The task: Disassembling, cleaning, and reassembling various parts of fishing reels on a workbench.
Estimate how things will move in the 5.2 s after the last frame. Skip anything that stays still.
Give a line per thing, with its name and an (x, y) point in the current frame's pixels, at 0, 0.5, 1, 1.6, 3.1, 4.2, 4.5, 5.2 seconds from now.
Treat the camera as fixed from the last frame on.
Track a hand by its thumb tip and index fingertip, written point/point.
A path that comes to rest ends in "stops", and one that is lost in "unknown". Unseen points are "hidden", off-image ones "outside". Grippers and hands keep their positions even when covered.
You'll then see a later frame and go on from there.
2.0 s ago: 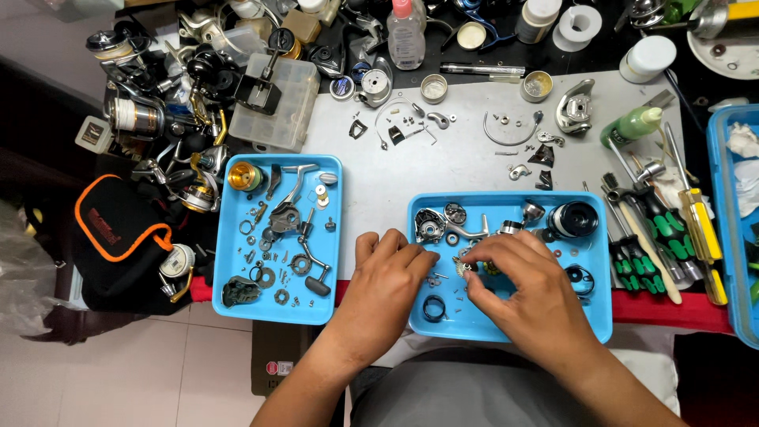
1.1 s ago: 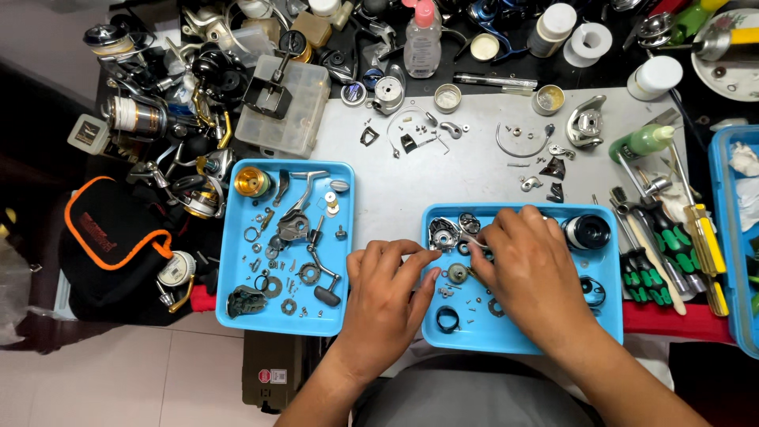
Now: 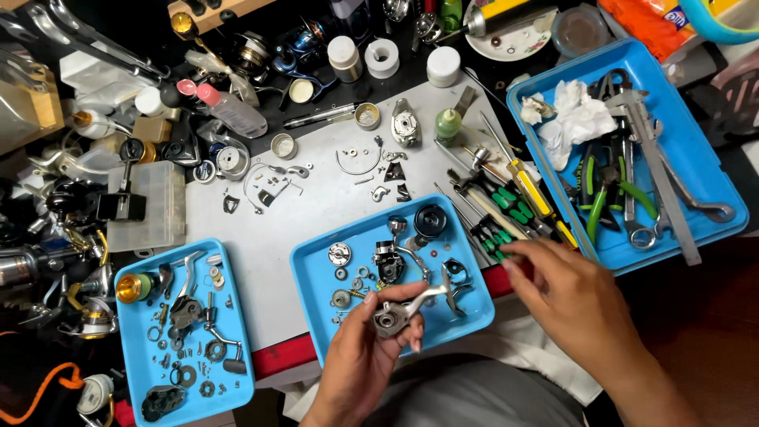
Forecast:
silver reel body housing: (396, 316) (401, 319) (377, 327) (350, 336) (365, 341) (369, 378) (362, 386) (317, 271)
dark metal tweezers: hidden hidden hidden (518, 270) (393, 375) (422, 342) (383, 301) (311, 225)
left hand: (373, 293)/(422, 289) (384, 291)/(431, 284) (355, 302)/(400, 295) (321, 313)/(351, 295) (344, 320)/(368, 303) (353, 359)/(380, 358) (338, 368)/(366, 365) (231, 383)/(248, 341)
right hand: (502, 272)/(498, 255) (494, 261)/(491, 263) (494, 285)/(513, 290) (531, 301)/(524, 260) (371, 372)/(359, 356) (414, 359)/(407, 348) (399, 365)/(367, 346) (367, 223)/(324, 235)

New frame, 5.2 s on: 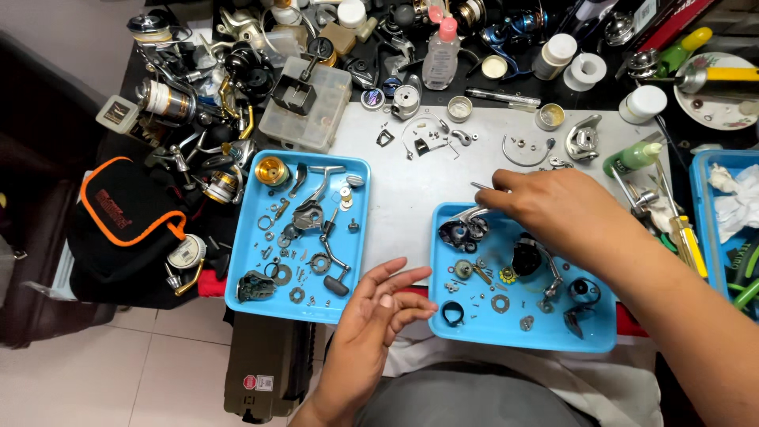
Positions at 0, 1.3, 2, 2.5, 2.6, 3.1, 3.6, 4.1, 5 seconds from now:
dark metal tweezers: (484, 187) (602, 334) (613, 346) outside outside (692, 301) (629, 276) (632, 265) (627, 264)
left hand: (390, 293)/(406, 263) (431, 259)/(443, 196) (470, 260)/(469, 254) (459, 264)/(457, 261) (459, 263)/(454, 261) (479, 278)/(475, 263) (439, 333)/(442, 314) (439, 281)/(446, 256) (436, 274)/(442, 255)
right hand: (545, 209)/(493, 201) (596, 347)/(578, 315) (605, 360)/(589, 330) (753, 343)/(739, 297) (736, 337)/(739, 299) (676, 310)/(682, 294) (619, 305)/(623, 274) (608, 301)/(610, 286) (601, 285)/(605, 279)

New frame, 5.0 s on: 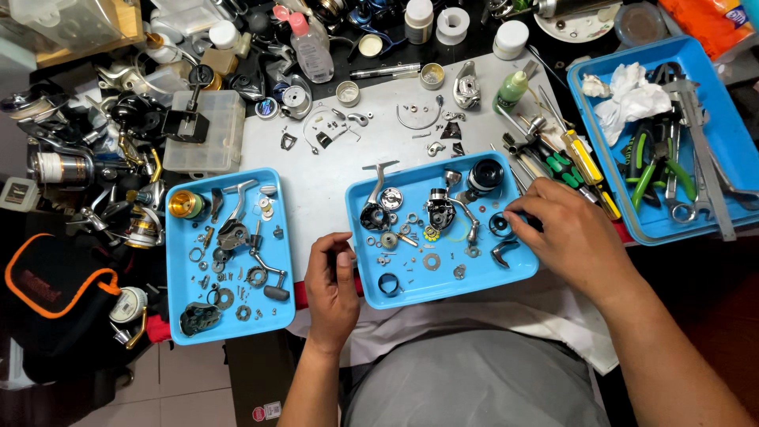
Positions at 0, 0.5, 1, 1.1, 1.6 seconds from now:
left hand: (343, 256)/(349, 237) (346, 259)/(351, 240) (350, 290)/(355, 265) (349, 281)/(352, 257) (324, 281)/(328, 237)
right hand: (508, 220)/(511, 213) (525, 244)/(522, 229) (481, 263)/(488, 253) (478, 263)/(486, 253) (594, 217)/(583, 203)

